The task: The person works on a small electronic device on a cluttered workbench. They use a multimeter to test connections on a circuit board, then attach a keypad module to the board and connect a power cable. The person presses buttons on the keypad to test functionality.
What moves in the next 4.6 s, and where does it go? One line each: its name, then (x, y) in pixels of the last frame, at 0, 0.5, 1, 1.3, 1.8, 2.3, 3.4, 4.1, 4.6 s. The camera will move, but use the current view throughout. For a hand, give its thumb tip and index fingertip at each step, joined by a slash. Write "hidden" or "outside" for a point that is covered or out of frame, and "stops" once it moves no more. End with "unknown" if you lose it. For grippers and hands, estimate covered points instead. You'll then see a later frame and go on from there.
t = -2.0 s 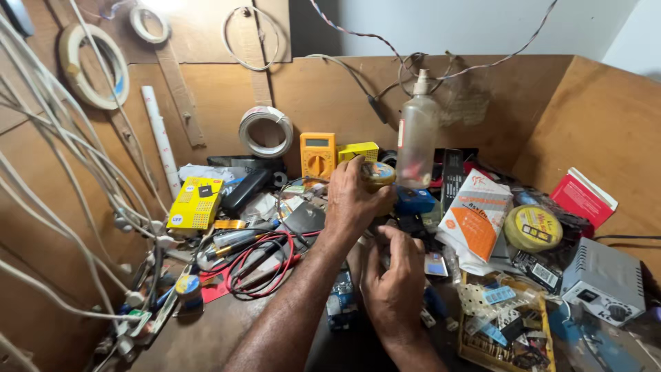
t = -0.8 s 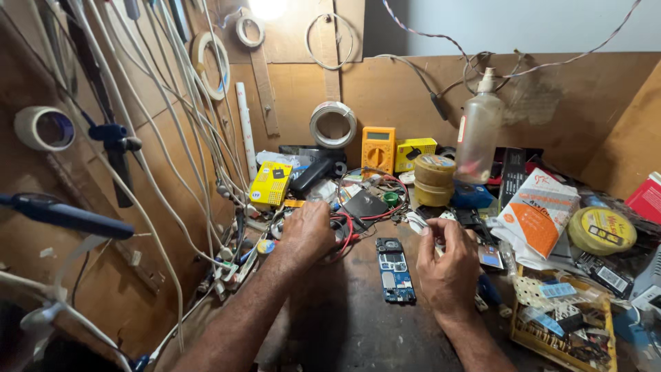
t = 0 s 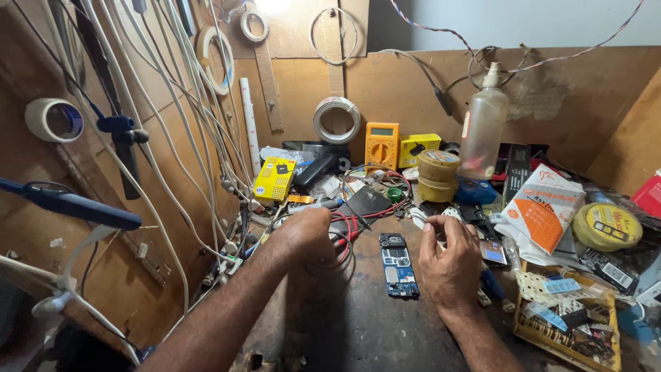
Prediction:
red multimeter probe with lead: (343, 241) (326, 168) (366, 199) (362, 213) (362, 224) (367, 221) (371, 217) (385, 212) (313, 212)
black multimeter probe with lead: hidden hidden (371, 206) (368, 218) (360, 227) (364, 212) (366, 212) (311, 216) (301, 209)
left hand: (325, 256)/(317, 239) (315, 165)/(316, 163) (353, 206)/(372, 194) (347, 220)/(360, 211) (351, 228)/(356, 219) (333, 207)/(329, 200) (392, 251)/(391, 256) (326, 219)/(325, 208) (315, 202)/(311, 205)
right hand: (427, 226)/(430, 224) (423, 224)/(426, 222) (405, 229)/(424, 207) (383, 241)/(386, 217) (380, 238)/(380, 223) (391, 228)/(393, 225) (394, 231)/(396, 214) (401, 227)/(403, 224) (370, 269)/(399, 233)

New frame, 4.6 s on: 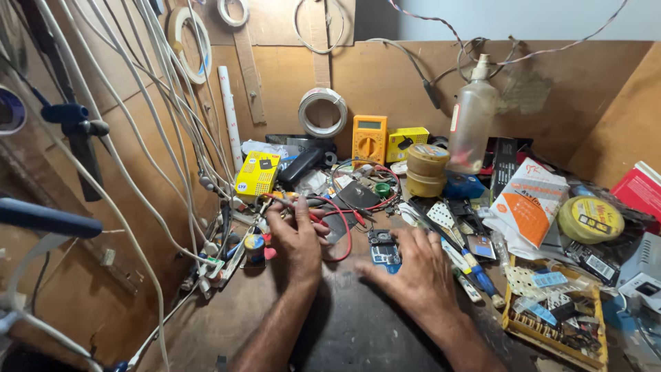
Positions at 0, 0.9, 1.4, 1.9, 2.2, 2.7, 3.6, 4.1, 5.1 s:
red multimeter probe with lead: (305, 212) (332, 213) (348, 210) (351, 220) (358, 214) (349, 218) (349, 208) (365, 211) (363, 207)
black multimeter probe with lead: (289, 208) (325, 207) (348, 203) (339, 219) (329, 210) hidden hidden (360, 204) (355, 204)
left hand: (303, 200)/(298, 203) (334, 207)/(336, 210) (353, 215)/(357, 211) (330, 210)/(342, 216) (334, 214)/(335, 233) (358, 160)/(358, 158) (373, 161)/(373, 154) (374, 143)/(362, 145) (357, 225)/(361, 238)
right hand: (363, 270)/(392, 231) (376, 231)/(375, 223) (360, 233)/(357, 228) (346, 250)/(346, 238) (364, 237)/(368, 229) (363, 236)/(368, 233) (363, 228)/(366, 223) (376, 229)/(378, 225) (370, 226)/(373, 218)

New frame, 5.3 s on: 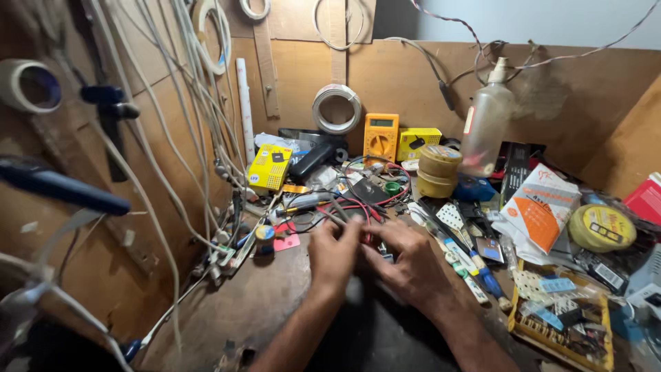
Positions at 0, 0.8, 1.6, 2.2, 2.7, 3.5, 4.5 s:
red multimeter probe with lead: (362, 222) (345, 213) (339, 220) (346, 224) stops
black multimeter probe with lead: (337, 219) (335, 211) (410, 205) (426, 227) (426, 231) (439, 235) (429, 239)
left hand: (356, 211)/(358, 226) (361, 217)/(365, 220) (354, 223)/(357, 220) (360, 226)/(361, 228) stops
right hand: (365, 251)/(364, 229) (374, 219)/(375, 206) (395, 230)/(393, 216) (402, 243)/(404, 238) (400, 245)/(403, 242) (419, 246)/(417, 247) (406, 259)/(405, 259)

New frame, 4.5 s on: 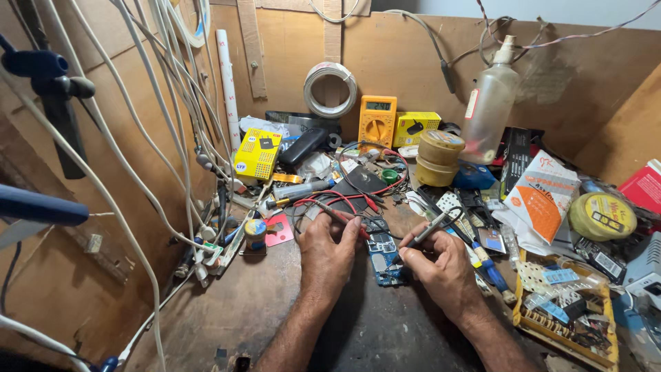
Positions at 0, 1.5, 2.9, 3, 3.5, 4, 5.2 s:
right hand: (404, 251)/(403, 251) (403, 253)/(401, 252) (415, 239)/(415, 233) stops

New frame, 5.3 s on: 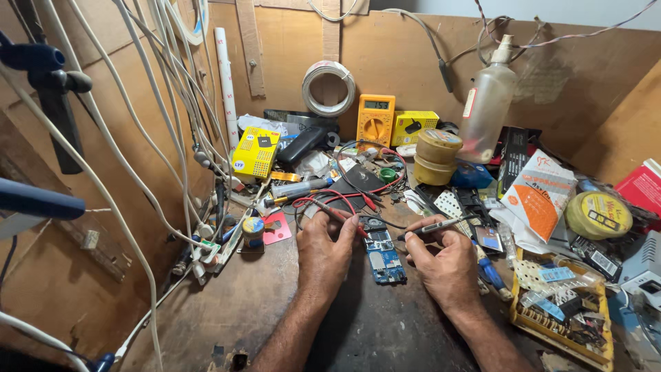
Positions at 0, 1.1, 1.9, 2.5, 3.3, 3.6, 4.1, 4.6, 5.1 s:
red multimeter probe with lead: (339, 216) (339, 217) (338, 218) (341, 219) (341, 218) (339, 213) (317, 217) (310, 216) (329, 218)
black multimeter probe with lead: (432, 227) (431, 227) (430, 228) (433, 228) (433, 227) (423, 217) (380, 227) (359, 192) (359, 192)
small cleaning brush: hidden hidden hidden hidden hidden hidden (429, 213) (434, 228) (434, 231)
left hand: (353, 218)/(351, 220) (353, 217)/(352, 220) (353, 220)/(349, 223) (353, 219)/(350, 223) (353, 218)/(351, 221) (357, 213)/(357, 214) (331, 204)/(326, 206) (311, 222)/(314, 225) (354, 252)/(306, 228)
right hand: (409, 236)/(408, 233) (408, 237)/(407, 235) (406, 238)/(406, 236) (409, 239)/(407, 236) (409, 239)/(408, 235) (405, 227)/(403, 216) (393, 232)/(389, 219) (427, 225)/(432, 217) (436, 242)/(448, 237)

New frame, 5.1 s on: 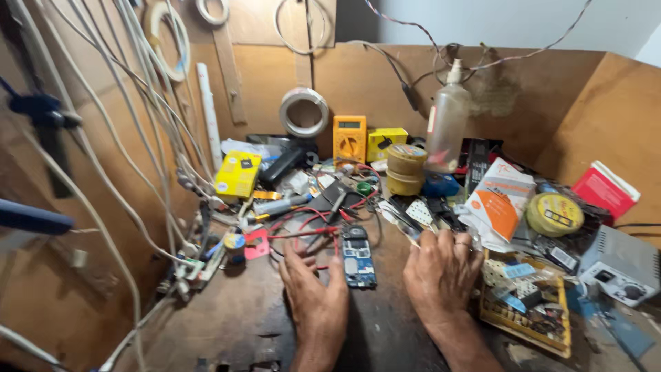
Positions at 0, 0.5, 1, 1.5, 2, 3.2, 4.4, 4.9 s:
red multimeter probe with lead: (310, 232) (319, 233) (332, 203) (325, 217) (317, 234) stops
blue phone circuit board: (357, 256) (357, 256) (357, 256) (357, 256) (366, 246) (352, 245) stops
small cleaning brush: (409, 239) (403, 235) (393, 231) (393, 229) (403, 223) (374, 241) stops
left hand: (335, 263)/(288, 243) (312, 232)/(311, 244) (317, 221)/(321, 222) (334, 224)/(320, 211) (362, 269)/(351, 235) (362, 268)/(339, 223) stops
right hand: (413, 250)/(424, 244) (416, 241)/(420, 239) (405, 239)/(407, 236) (403, 235)/(405, 234) (410, 231)/(414, 234) (391, 265)/(372, 236) (390, 269)/(371, 240) (391, 262)/(373, 238)

